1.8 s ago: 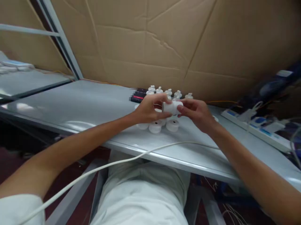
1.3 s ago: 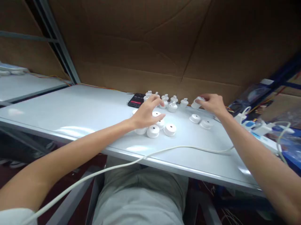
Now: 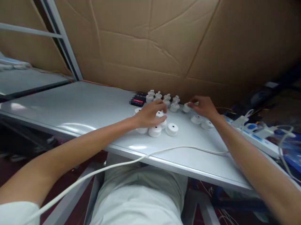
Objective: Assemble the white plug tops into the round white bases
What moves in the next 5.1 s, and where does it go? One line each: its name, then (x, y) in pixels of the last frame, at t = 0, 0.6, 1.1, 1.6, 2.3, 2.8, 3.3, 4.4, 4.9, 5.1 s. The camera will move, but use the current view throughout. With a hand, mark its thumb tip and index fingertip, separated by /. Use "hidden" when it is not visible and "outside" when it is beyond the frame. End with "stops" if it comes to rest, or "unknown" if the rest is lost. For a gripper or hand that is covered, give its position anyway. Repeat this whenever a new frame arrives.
white plug top: (187, 108) (165, 108) (166, 106) (166, 109) (166, 111) (165, 115) (168, 112) (189, 103) (186, 105) (185, 106)
round white base: (172, 129) (172, 130) (179, 107) (176, 110) (175, 112) (173, 117) (177, 111) (194, 98) (189, 100) (187, 101)
left hand: (164, 116)/(164, 115) (170, 115)/(166, 103) (169, 111)/(169, 102) (169, 115)/(169, 106) (169, 118)/(166, 109) (164, 120)/(167, 112) (174, 119)/(164, 109) (166, 117)/(169, 111) (164, 117)/(167, 115) (165, 117)/(166, 116)
right hand: (189, 104)/(189, 104) (167, 129)/(169, 121) (176, 113)/(178, 103) (173, 116)/(174, 107) (172, 118)/(174, 108) (174, 113)/(174, 118) (173, 118)/(173, 103) (191, 99)/(190, 95) unknown

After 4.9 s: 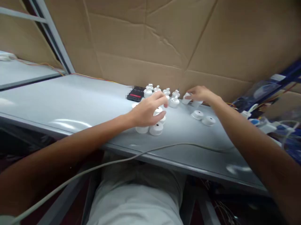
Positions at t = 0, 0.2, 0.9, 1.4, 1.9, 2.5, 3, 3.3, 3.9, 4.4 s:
white plug top: (186, 100) (185, 101) (188, 100) (181, 103) (170, 108) (170, 110) (168, 113) (171, 115) (170, 112) (171, 115)
white plug top: (174, 102) (174, 102) (176, 101) (178, 107) hidden hidden hidden hidden hidden hidden
round white base: (198, 114) (198, 114) (199, 114) (208, 102) (189, 110) (188, 112) (185, 115) (187, 118) (185, 114) (188, 116)
left hand: (163, 112)/(166, 110) (163, 113)/(165, 111) (176, 106)/(173, 98) (179, 114)/(177, 107) (174, 116)/(172, 107) (176, 119)/(174, 108) (168, 120)/(173, 110) (171, 123)/(173, 112) (176, 121)/(172, 109) (172, 122)/(175, 113)

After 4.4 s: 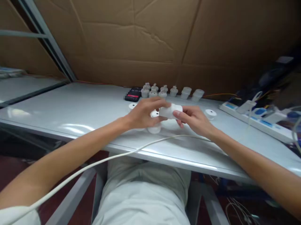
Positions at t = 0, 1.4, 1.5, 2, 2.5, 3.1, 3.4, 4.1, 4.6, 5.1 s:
white plug top: (165, 111) (200, 104) (200, 103) (200, 104) (203, 103) (203, 103) (203, 103) (203, 103) (203, 103) hidden
round white base: (177, 111) (205, 98) stops
white plug top: (163, 94) (163, 94) (163, 94) (163, 94) (163, 94) (170, 95) (173, 102) (172, 102) stops
round white base: (210, 114) (210, 114) (210, 114) (210, 114) (213, 115) (209, 99) (200, 98) (189, 99) (190, 102) (188, 101)
left hand: (167, 119)/(169, 109) (165, 117)/(163, 115) (165, 117)/(163, 115) (164, 117)/(162, 116) (163, 112)/(162, 110) (167, 101)/(171, 92) (177, 110)/(178, 98) (183, 96)/(175, 106) (179, 111)/(180, 100) (181, 95)/(173, 107)
right hand: (171, 111)/(180, 124) (200, 100)/(204, 97) (201, 100)/(204, 97) (201, 101)/(203, 98) (202, 113)/(214, 111) (190, 108)/(188, 98) (182, 109)/(182, 97) (181, 108)/(181, 103) (183, 98)/(181, 105) (176, 114)/(180, 102)

